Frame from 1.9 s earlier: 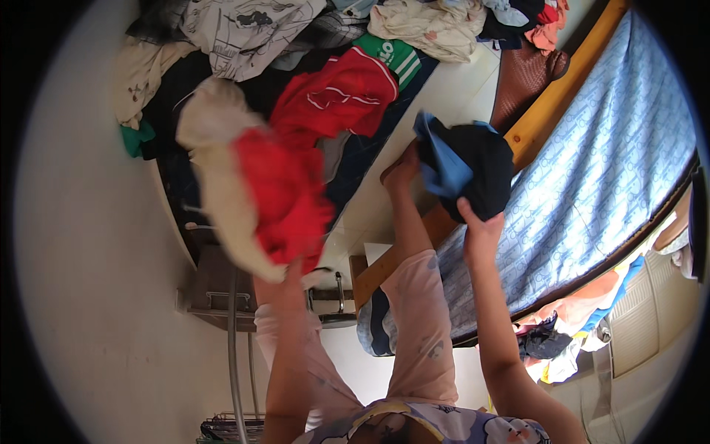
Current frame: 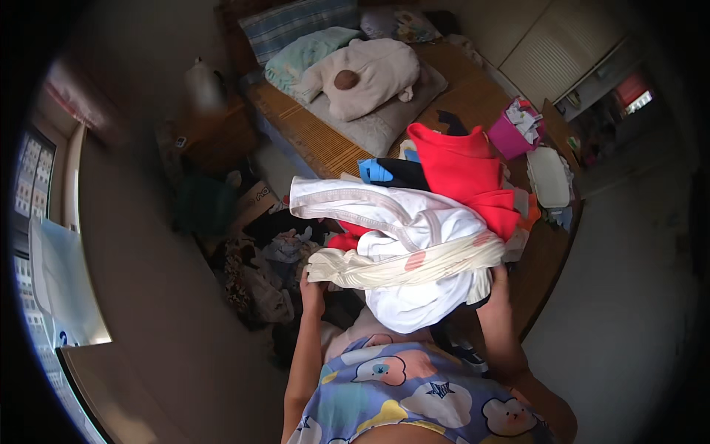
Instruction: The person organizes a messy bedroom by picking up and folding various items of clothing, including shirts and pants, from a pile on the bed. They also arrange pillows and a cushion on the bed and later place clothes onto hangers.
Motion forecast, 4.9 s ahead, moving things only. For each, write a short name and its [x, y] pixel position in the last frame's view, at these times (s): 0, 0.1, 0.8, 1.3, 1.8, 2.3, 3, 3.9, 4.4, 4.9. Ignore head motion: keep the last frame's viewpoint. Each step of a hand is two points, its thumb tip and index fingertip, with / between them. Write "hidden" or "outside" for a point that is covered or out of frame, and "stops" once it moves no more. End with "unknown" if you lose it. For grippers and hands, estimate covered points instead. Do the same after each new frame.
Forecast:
bundle of red, white and cream clothes: [416, 228] [392, 245] [508, 138] [415, 148] stops
black and blue garment: [394, 173] [382, 200] hidden hidden hidden hidden hidden hidden hidden hidden
bunch of salmon, red and black clothes: [307, 214] [307, 214] [307, 214] [307, 214] [307, 214] [307, 214] [297, 211] [267, 263] [257, 269] [257, 269]
brown and tan woven pillow: [336, 226] [336, 226] [336, 226] [336, 226] [336, 226] [336, 226] [336, 226] [336, 226] [350, 223] [312, 249]
left hand: [316, 270]/[320, 261] [289, 254]/[294, 243] [564, 56]/[568, 53] [390, 231]/[385, 211] [335, 308]/[330, 302] [320, 314]/[318, 311] [328, 272]/[327, 269] [326, 272]/[326, 270] [325, 270]/[326, 267] [322, 279]/[327, 277]
right hand: [480, 258]/[471, 240] [452, 272]/[447, 254] [574, 149]/[560, 125] [439, 225]/[438, 221] [351, 264]/[348, 262] [345, 291]/[343, 290] [309, 213]/[319, 194] [312, 222]/[311, 216] [345, 211]/[339, 207] [310, 237]/[305, 241]

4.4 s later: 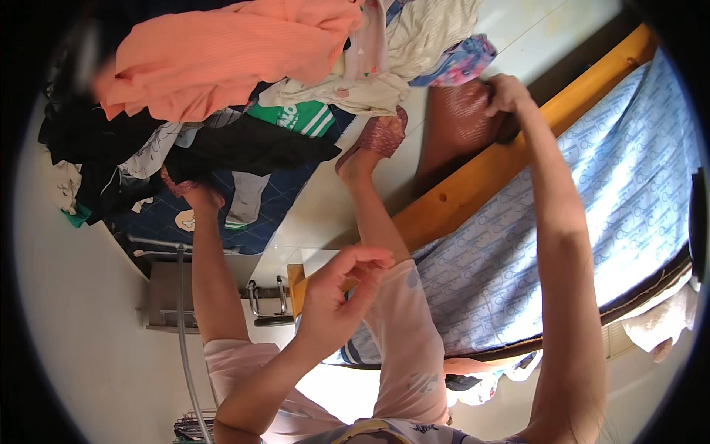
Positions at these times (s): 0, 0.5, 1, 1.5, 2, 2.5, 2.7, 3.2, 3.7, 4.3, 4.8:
brown and tan woven pillow: [460, 124] [433, 171] [466, 344] hidden hidden hidden hidden hidden hidden hidden hidden
left hand: [376, 273]/[382, 256] [329, 239]/[338, 220] [360, 340]/[397, 310] unknown
right hand: [488, 117]/[489, 91] [502, 216]/[487, 192] outside unknown

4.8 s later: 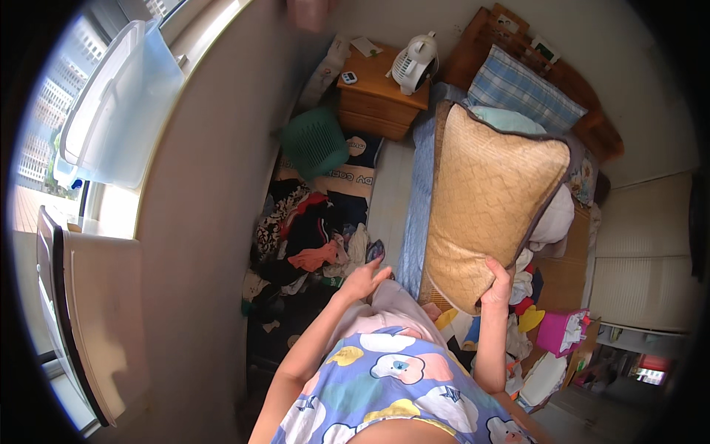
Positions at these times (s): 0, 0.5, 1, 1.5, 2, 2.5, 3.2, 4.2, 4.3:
brown and tan woven pillow: [488, 205] [446, 163] [400, 125] [428, 85] [466, 86] [535, 115] [532, 123] [504, 131] [505, 129]
right hand: [482, 260]/[490, 238] [419, 250]/[429, 189] [447, 172]/[446, 138] [468, 96]/[448, 76] [494, 120]/[493, 116] [547, 130]/[541, 139] [546, 130]/[541, 135] [516, 148]/[514, 152] [519, 144]/[518, 147]

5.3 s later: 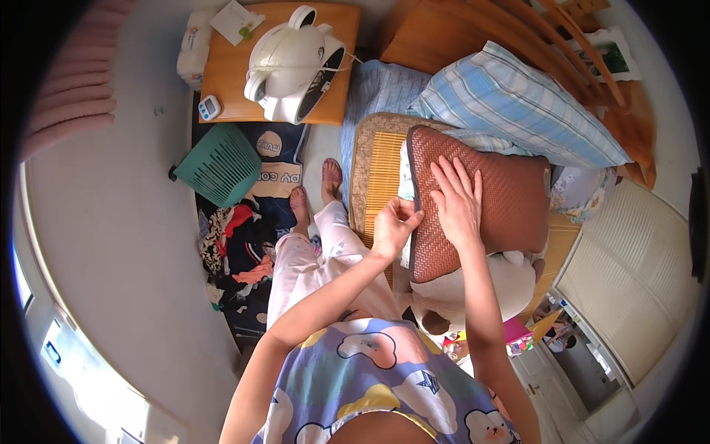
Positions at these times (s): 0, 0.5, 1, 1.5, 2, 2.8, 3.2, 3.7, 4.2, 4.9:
brown and tan woven pillow: [477, 202] [482, 206] [478, 208] [492, 222] [581, 341] [432, 259] [437, 263] [439, 262] [432, 260] [475, 243]
left hand: [424, 212]/[413, 207] [426, 168]/[423, 178] [432, 174]/[420, 174] [474, 186]/[465, 178] [611, 362]/[664, 281] [424, 196]/[418, 158] [429, 220]/[457, 199] [447, 240]/[468, 217] [455, 240]/[472, 214] [556, 207]/[572, 183]
right hand: [436, 193]/[438, 167] [439, 239]/[450, 216] [463, 262]/[464, 256] [493, 268]/[482, 255] [552, 381]/[560, 364] [424, 283]/[457, 271] [427, 286]/[461, 273] [447, 271]/[471, 266] [411, 312]/[434, 311] [469, 301]/[466, 301]

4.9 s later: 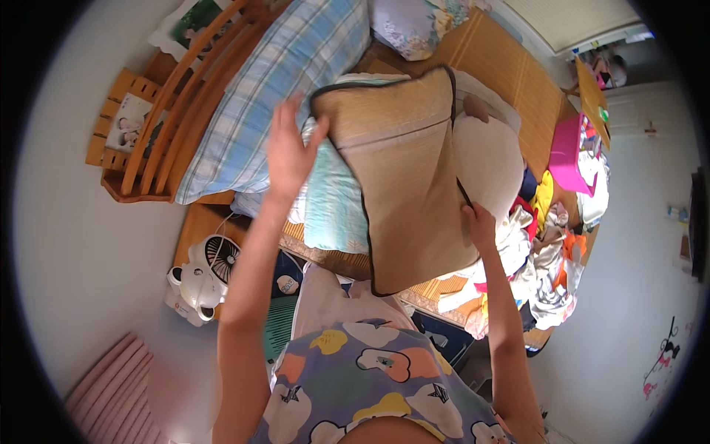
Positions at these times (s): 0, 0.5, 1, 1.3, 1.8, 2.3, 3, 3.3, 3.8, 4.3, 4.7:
brown and tan woven pillow: [405, 178] [389, 185] [386, 201] [384, 195] [384, 185] [393, 183] [386, 181] [386, 182] [387, 181] [387, 181] [406, 165]
left hand: [327, 121]/[301, 97] [360, 229]/[347, 218] [348, 234]/[345, 222] [358, 243]/[354, 224] [373, 178]/[357, 142] [363, 122]/[353, 117] [345, 118]/[338, 121] [342, 120]/[332, 122] [346, 120]/[337, 119] [357, 141]/[347, 137] [355, 133]/[354, 119]
right hand: [465, 208]/[467, 209] [440, 236]/[441, 221] [438, 244]/[435, 237] [419, 271]/[420, 254] [424, 248]/[428, 237] [423, 242]/[436, 231] [422, 245]/[435, 236] [421, 244]/[433, 236] [421, 244]/[434, 235] [425, 243]/[433, 232] [473, 228]/[477, 219]

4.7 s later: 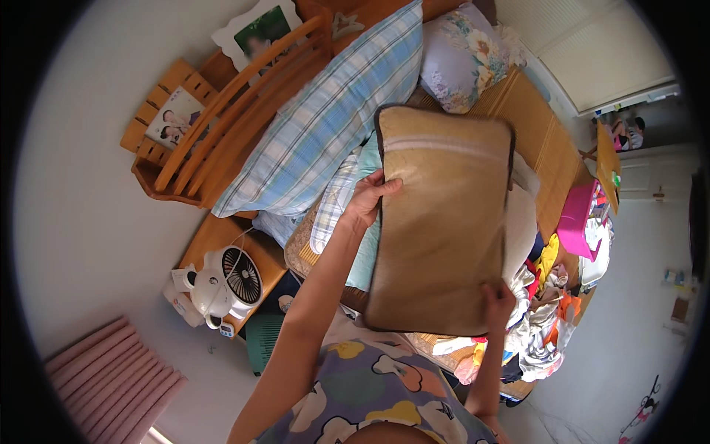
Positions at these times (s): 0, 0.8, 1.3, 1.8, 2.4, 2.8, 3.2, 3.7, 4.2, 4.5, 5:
brown and tan woven pillow: [439, 222] [428, 225] [421, 238] [419, 239] [417, 237] [431, 265] [439, 268] [464, 307] [464, 250] [392, 201] [403, 219]
left hand: [401, 184]/[401, 170] [359, 218]/[355, 210] [343, 233]/[341, 231] [339, 238]/[343, 232] [326, 218]/[334, 211] [380, 242]/[384, 217] [443, 259]/[443, 241] [418, 319]/[431, 298] [457, 248]/[451, 219] [376, 187]/[357, 161] [360, 247]/[344, 229]
right hand: [485, 287]/[490, 279] [461, 284]/[460, 276] [475, 257]/[471, 250] [469, 256]/[469, 250] [403, 281]/[419, 268] [424, 318]/[425, 316] [414, 323]/[419, 320] [501, 357]/[523, 363] [447, 331]/[433, 308] [404, 269]/[406, 266] [430, 291]/[435, 285]

